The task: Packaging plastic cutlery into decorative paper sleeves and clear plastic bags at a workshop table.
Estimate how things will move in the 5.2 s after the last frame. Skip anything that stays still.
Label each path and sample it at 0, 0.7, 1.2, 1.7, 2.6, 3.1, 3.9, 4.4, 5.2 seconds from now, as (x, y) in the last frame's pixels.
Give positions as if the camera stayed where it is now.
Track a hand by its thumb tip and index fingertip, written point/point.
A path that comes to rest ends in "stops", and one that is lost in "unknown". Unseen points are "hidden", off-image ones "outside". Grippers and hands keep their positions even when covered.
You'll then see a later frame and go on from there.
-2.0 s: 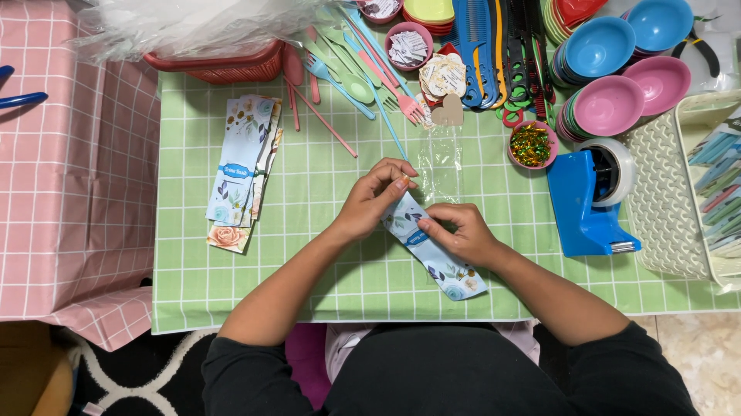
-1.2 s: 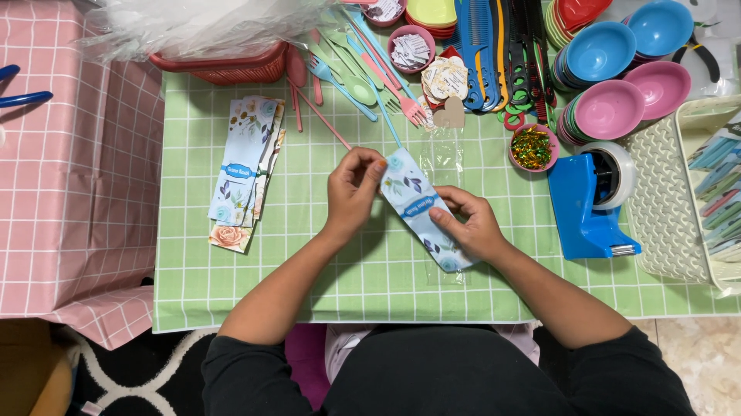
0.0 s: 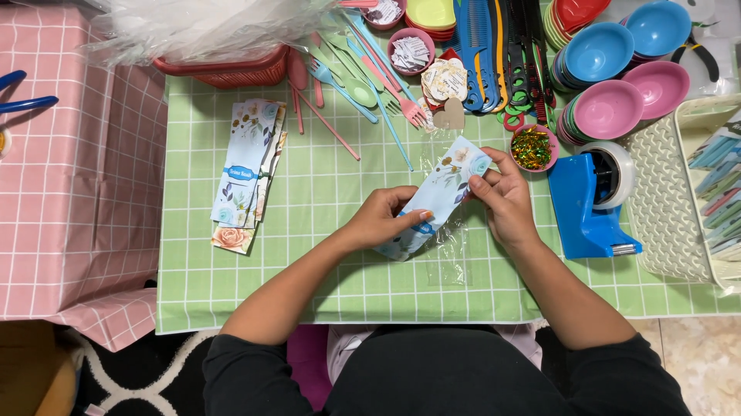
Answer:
light blue floral paper sleeve: (437, 199) (431, 194) (433, 178) (435, 173) (437, 167) (442, 176) (449, 158) (433, 177) (432, 188)
left hand: (428, 212)/(430, 209) (422, 189)/(434, 199) (422, 188)/(427, 179) (420, 186)/(416, 186) (426, 195)/(420, 193) (430, 196)/(424, 191) (423, 189)/(421, 192) (418, 186)/(416, 194) (421, 189)/(418, 199)
right hand: (473, 176)/(476, 154) (447, 189)/(444, 197) (444, 189)/(441, 191) (450, 183)/(447, 191) (436, 191)/(432, 188) (444, 191)/(440, 188) (444, 176)/(444, 193) (437, 185)/(433, 198) (442, 191)/(440, 203)

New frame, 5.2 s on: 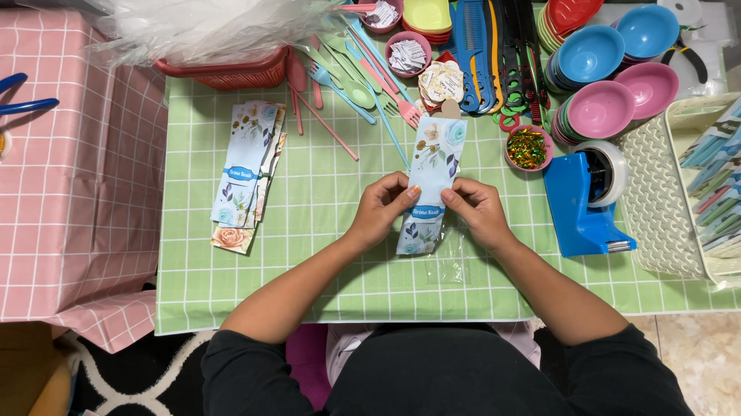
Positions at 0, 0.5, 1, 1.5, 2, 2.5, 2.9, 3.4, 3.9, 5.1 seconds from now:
light blue floral paper sleeve: (431, 187) (433, 198) (426, 207) (426, 214) (438, 228) (508, 203) (473, 225) (463, 233) (473, 218) outside
clear plastic bag: (447, 211) (447, 211) (447, 211) (447, 211) (447, 211) (447, 211) (447, 211) (447, 211) (434, 236) (436, 95)
left hand: (420, 188)/(417, 198) (424, 197)/(422, 205) (419, 187)/(418, 196) (419, 199)/(418, 183) (431, 219)/(433, 166) (415, 190)/(411, 153) (422, 198)/(424, 172) (406, 178)/(390, 140) (411, 160)/(400, 117) (440, 12)/(449, 12)
right hand: (441, 190)/(438, 202) (439, 190)/(435, 200) (437, 201)/(434, 201) (447, 186)/(446, 192) (462, 171)/(454, 172) (511, 152)/(507, 153) (455, 184)/(458, 183) (443, 195)/(441, 194) (474, 176)/(468, 183) outside

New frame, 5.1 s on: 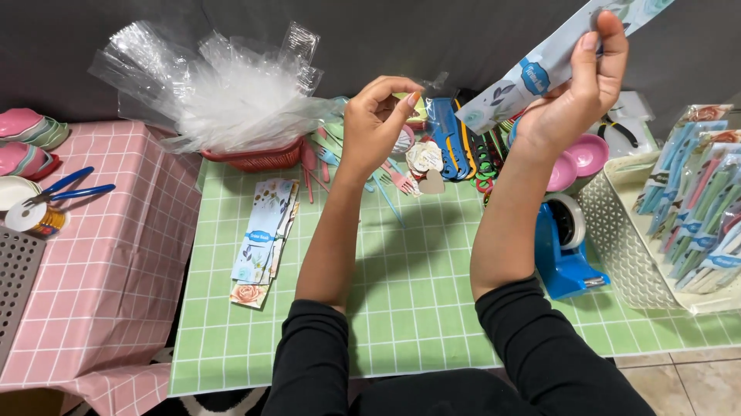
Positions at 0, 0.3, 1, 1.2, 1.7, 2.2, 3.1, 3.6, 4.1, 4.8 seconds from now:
light blue floral paper sleeve: (562, 58) (557, 34) (555, 21) (552, 20) (529, 24) (505, 35) (456, 51) (450, 69) (446, 75) (438, 80)
clear plastic bag: (411, 133) (408, 132) (430, 121) (428, 124) (415, 123) (412, 130) (408, 127) stops
left hand: (415, 95)/(421, 94) (417, 103)/(421, 107) (430, 102)/(438, 101) (429, 102)/(437, 101) (422, 93)/(418, 97) (424, 100)/(417, 106) (422, 94)/(414, 97) (424, 95)/(417, 100) (422, 94)/(416, 99) (419, 92)/(409, 95)
right hand: (588, 40)/(605, 20) (542, 41)/(599, 8) (526, 40)/(626, 24) (526, 41)/(617, 25) (502, 47)/(598, 18) (484, 52)/(541, 5) (443, 71)/(469, 36) (463, 57)/(488, 83) (454, 65)/(464, 79) (444, 69)/(451, 55)

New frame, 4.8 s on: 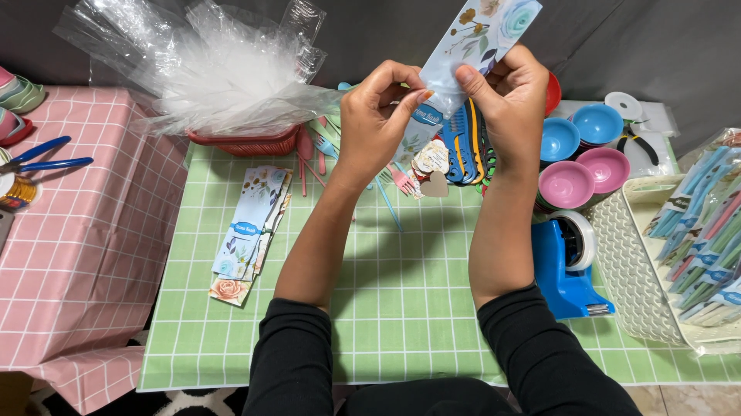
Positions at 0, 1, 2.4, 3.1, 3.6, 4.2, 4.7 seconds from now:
light blue floral paper sleeve: (452, 79) (423, 113) (414, 130) (414, 136) (412, 140) (402, 150) (407, 143)
clear plastic bag: (409, 139) (413, 129) (415, 125) (417, 123) (416, 125) (409, 134) (413, 125)
left hand: (428, 91)/(417, 94) (422, 88)/(416, 91) (424, 89)/(403, 49) (419, 93)/(413, 50) (417, 94)/(413, 49) (412, 90)/(405, 46) (417, 88)/(407, 47)
right hand: (460, 67)/(469, 51) (459, 62)/(466, 29) (446, 68)/(450, 65) (456, 60)/(458, 62) (447, 68)/(448, 68) (436, 81)/(436, 81) (445, 66)/(442, 70)

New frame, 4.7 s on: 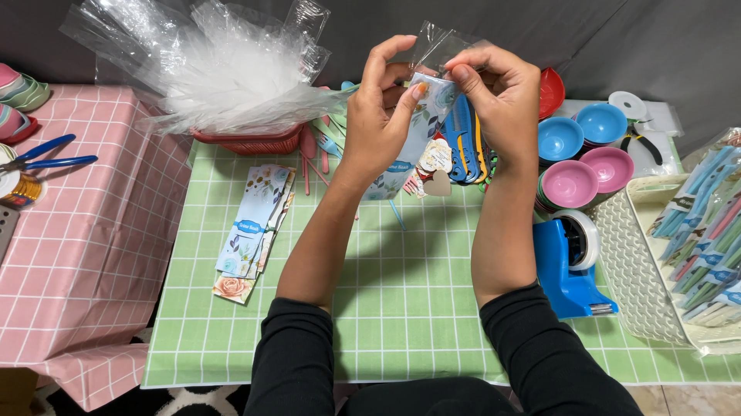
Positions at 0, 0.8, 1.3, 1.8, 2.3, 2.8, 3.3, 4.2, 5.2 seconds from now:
light blue floral paper sleeve: (411, 141) (427, 134) (425, 146) (429, 139) (427, 146) (424, 148) (419, 150) (423, 151) (426, 160)
clear plastic bag: (417, 122) (432, 113) (427, 127) (433, 116) (430, 122) (428, 123) (425, 126) (428, 127) (432, 137)
left hand: (421, 86)/(411, 44) (427, 87)/(414, 46) (421, 80)/(403, 46) (429, 86)/(409, 48) (418, 79)/(399, 46) (417, 78)/(399, 46) (419, 79)/(403, 49) (422, 84)/(407, 55) (434, 89)/(432, 81)
right hand: (450, 64)/(447, 67) (461, 60)/(461, 53) (437, 83)/(437, 80) (457, 62)/(464, 51) (445, 75)/(453, 51) (444, 77)/(451, 60) (438, 87)/(453, 67) (446, 76)/(454, 59) (444, 76)/(447, 78)

